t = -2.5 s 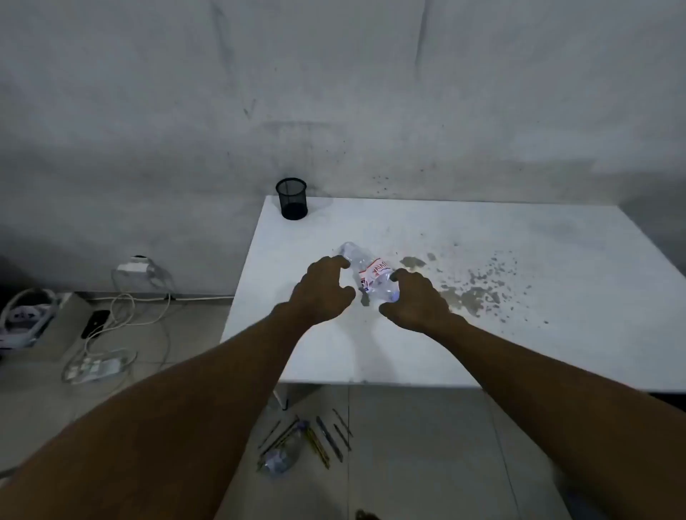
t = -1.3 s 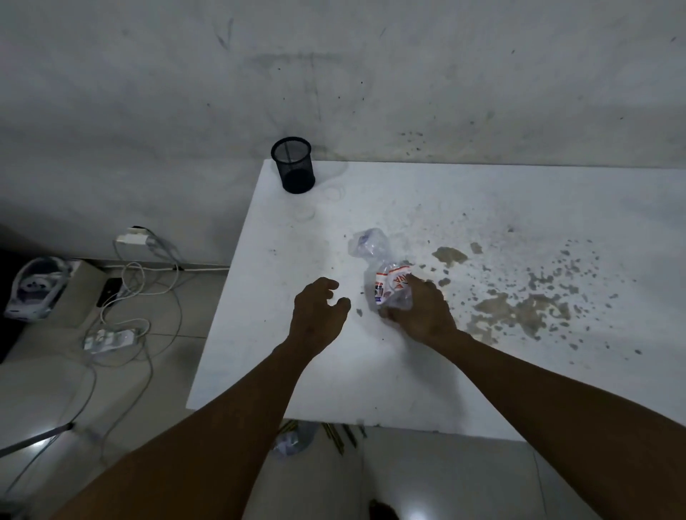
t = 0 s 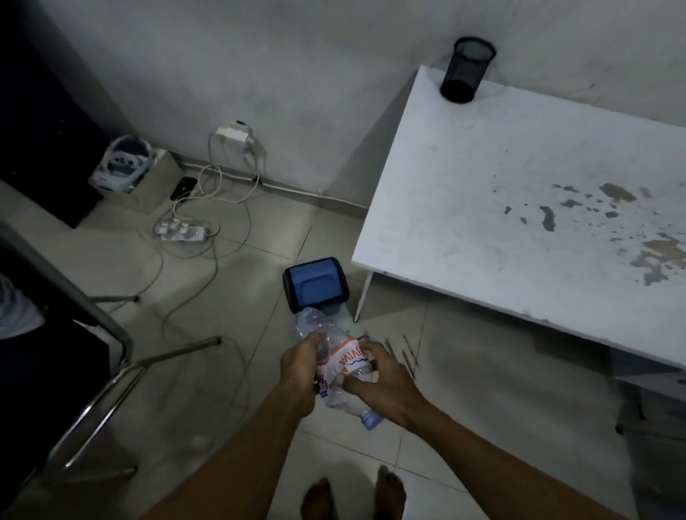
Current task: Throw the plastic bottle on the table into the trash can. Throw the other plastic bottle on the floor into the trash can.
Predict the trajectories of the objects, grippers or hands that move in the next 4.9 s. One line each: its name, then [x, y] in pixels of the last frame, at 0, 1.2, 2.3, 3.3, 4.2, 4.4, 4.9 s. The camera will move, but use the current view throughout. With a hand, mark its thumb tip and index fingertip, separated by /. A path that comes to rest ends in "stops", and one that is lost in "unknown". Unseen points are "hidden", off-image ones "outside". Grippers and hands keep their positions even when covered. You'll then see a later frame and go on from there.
crushed plastic bottle with red and white label: [340, 367] [332, 320] [317, 299] hidden hidden hidden hidden
clear Le Minerale bottle with blue label: [347, 362] [347, 362] [347, 362] [347, 362] [344, 365] [342, 363] [331, 310]
blue trash can swing lid: [315, 283] [315, 283] [309, 273] [313, 284] [315, 303] stops
left hand: [326, 336]/[335, 344] [321, 321]/[318, 326] [299, 291]/[294, 274] [302, 293]/[293, 275] [317, 353]/[315, 341] [314, 350]/[312, 339] [294, 296]/[284, 282]
right hand: [338, 379]/[353, 344] [343, 334]/[347, 318] [327, 301]/[320, 295] [321, 301]/[322, 298] [359, 367]/[352, 352] [357, 361]/[354, 353] [337, 326]/[338, 322]

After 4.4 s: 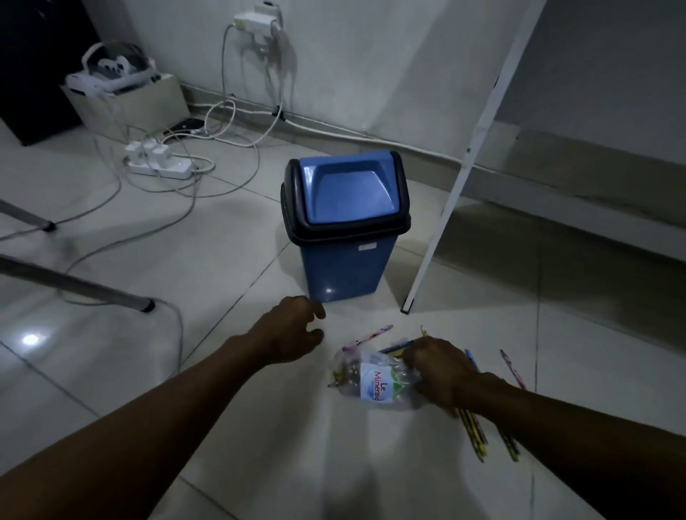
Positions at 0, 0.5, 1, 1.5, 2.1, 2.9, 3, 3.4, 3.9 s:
clear Le Minerale bottle with blue label: [378, 381] [383, 190] [356, 127] [340, 175] [338, 196] hidden hidden hidden hidden
blue trash can swing lid: [348, 190] [348, 190] [321, 154] [342, 154] [340, 156] [349, 166] [350, 166] [351, 163] [356, 153]
left hand: [322, 328]/[322, 310] [299, 173]/[282, 139] [310, 194]/[300, 150] [307, 194]/[299, 151] [319, 193]/[301, 151] [317, 193]/[305, 150] [317, 193]/[305, 150] [315, 192]/[305, 149] [317, 187]/[308, 146]
right hand: [413, 377]/[406, 361] [395, 234]/[398, 221] [355, 174]/[357, 159] [363, 211]/[355, 207] [325, 190]/[329, 195] [325, 230]/[337, 235] [325, 231]/[333, 234] [309, 227]/[331, 220] [340, 227]/[354, 225]

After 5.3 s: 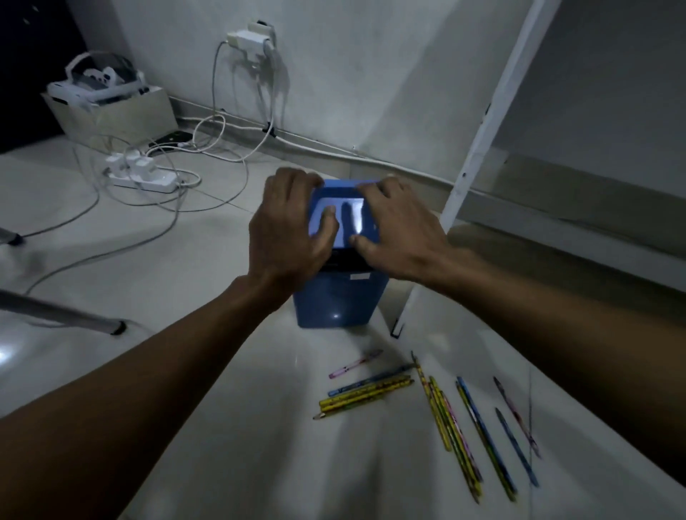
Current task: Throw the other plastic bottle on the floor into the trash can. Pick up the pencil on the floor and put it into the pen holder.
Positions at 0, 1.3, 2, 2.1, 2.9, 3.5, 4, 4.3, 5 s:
bunch of colorful pencils: [437, 413] [437, 413] [437, 413] [437, 413] [277, 362] [339, 373] [363, 396] [364, 392] [342, 392]
left hand: [328, 207]/[315, 185] [362, 351]/[356, 337] [379, 373]/[371, 370] [377, 371]/[370, 364] [300, 347]/[300, 362] [354, 389]/[333, 401] [366, 407]/[358, 388] [359, 400]/[349, 394] [358, 387]/[367, 391]
right hand: [353, 235]/[359, 188] [455, 403]/[453, 395] [470, 400]/[463, 398] [463, 397]/[456, 393] [379, 392]/[372, 389] [417, 364]/[413, 358] [426, 379]/[429, 389] [444, 383]/[442, 390] [418, 361]/[432, 361]

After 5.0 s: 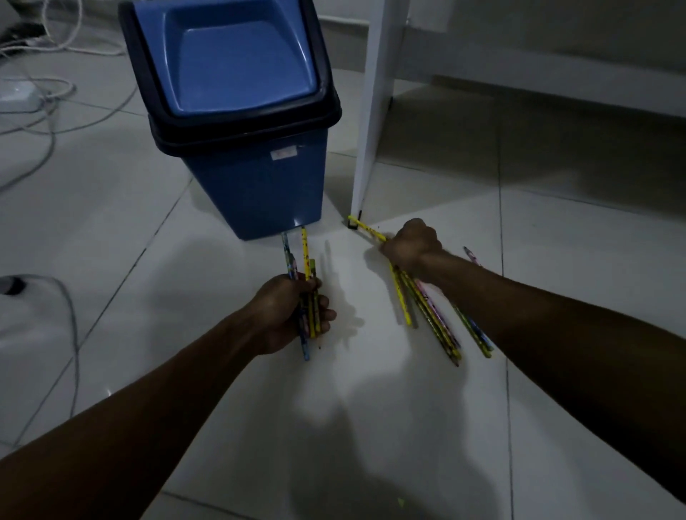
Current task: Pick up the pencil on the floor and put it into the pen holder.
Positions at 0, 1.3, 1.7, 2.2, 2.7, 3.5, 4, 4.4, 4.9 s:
bunch of colorful pencils: [304, 297] [451, 280] [451, 244] [495, 277] [496, 288] [437, 314] [484, 289] [537, 304] [547, 303]
left hand: [313, 287]/[323, 288] [448, 255]/[426, 248] [393, 239]/[422, 253] [388, 285]/[385, 299] [423, 280]/[399, 268] [367, 256]/[374, 259] [397, 266]/[401, 270] [464, 274]/[437, 277] [477, 289]/[448, 280]
right hand: [380, 247]/[397, 244] [453, 239]/[442, 247] [436, 216]/[436, 233] [469, 261]/[482, 290] [469, 289]/[477, 299] [413, 337]/[436, 320] [469, 295]/[465, 306] [520, 305]/[519, 303] [514, 307]/[527, 312]

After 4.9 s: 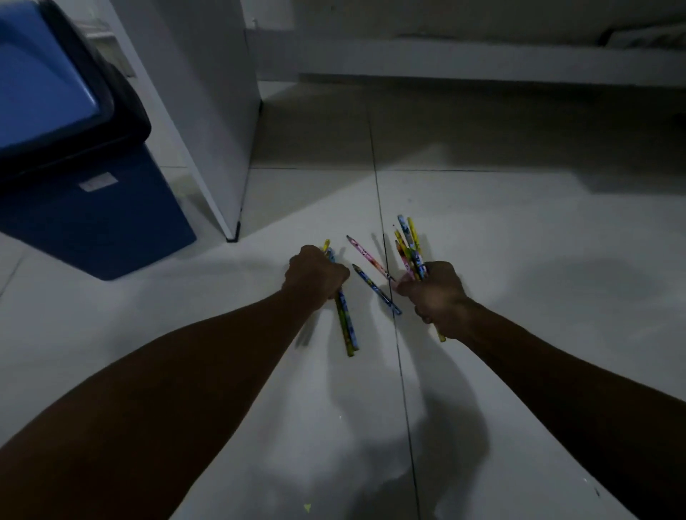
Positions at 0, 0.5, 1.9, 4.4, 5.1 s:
bunch of colorful pencils: [419, 272] [393, 276] [373, 244] hidden hidden
left hand: [354, 275]/[331, 271] [340, 276]/[329, 272] [297, 238]/[284, 261] unknown
right hand: [392, 283]/[403, 286] [370, 298]/[389, 284] [363, 252]/[383, 245] unknown

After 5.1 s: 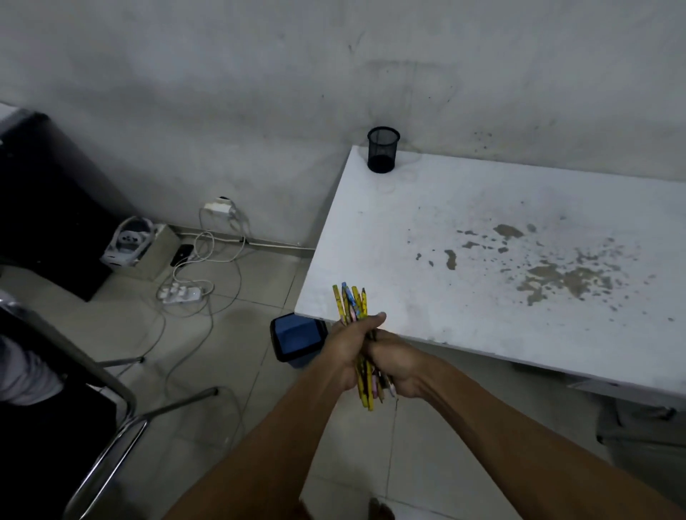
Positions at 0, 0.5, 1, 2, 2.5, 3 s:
bunch of colorful pencils: [360, 345] [380, 255] [378, 161] [368, 108] [383, 120] [383, 123]
left hand: [391, 318]/[383, 327] [410, 228]/[404, 240] [400, 142]/[398, 150] [375, 94]/[371, 100] [391, 111]/[385, 120] [394, 130]/[383, 128]
right hand: [358, 337]/[340, 337] [385, 247]/[372, 254] [374, 157]/[368, 166] [389, 143]/[401, 131] stops

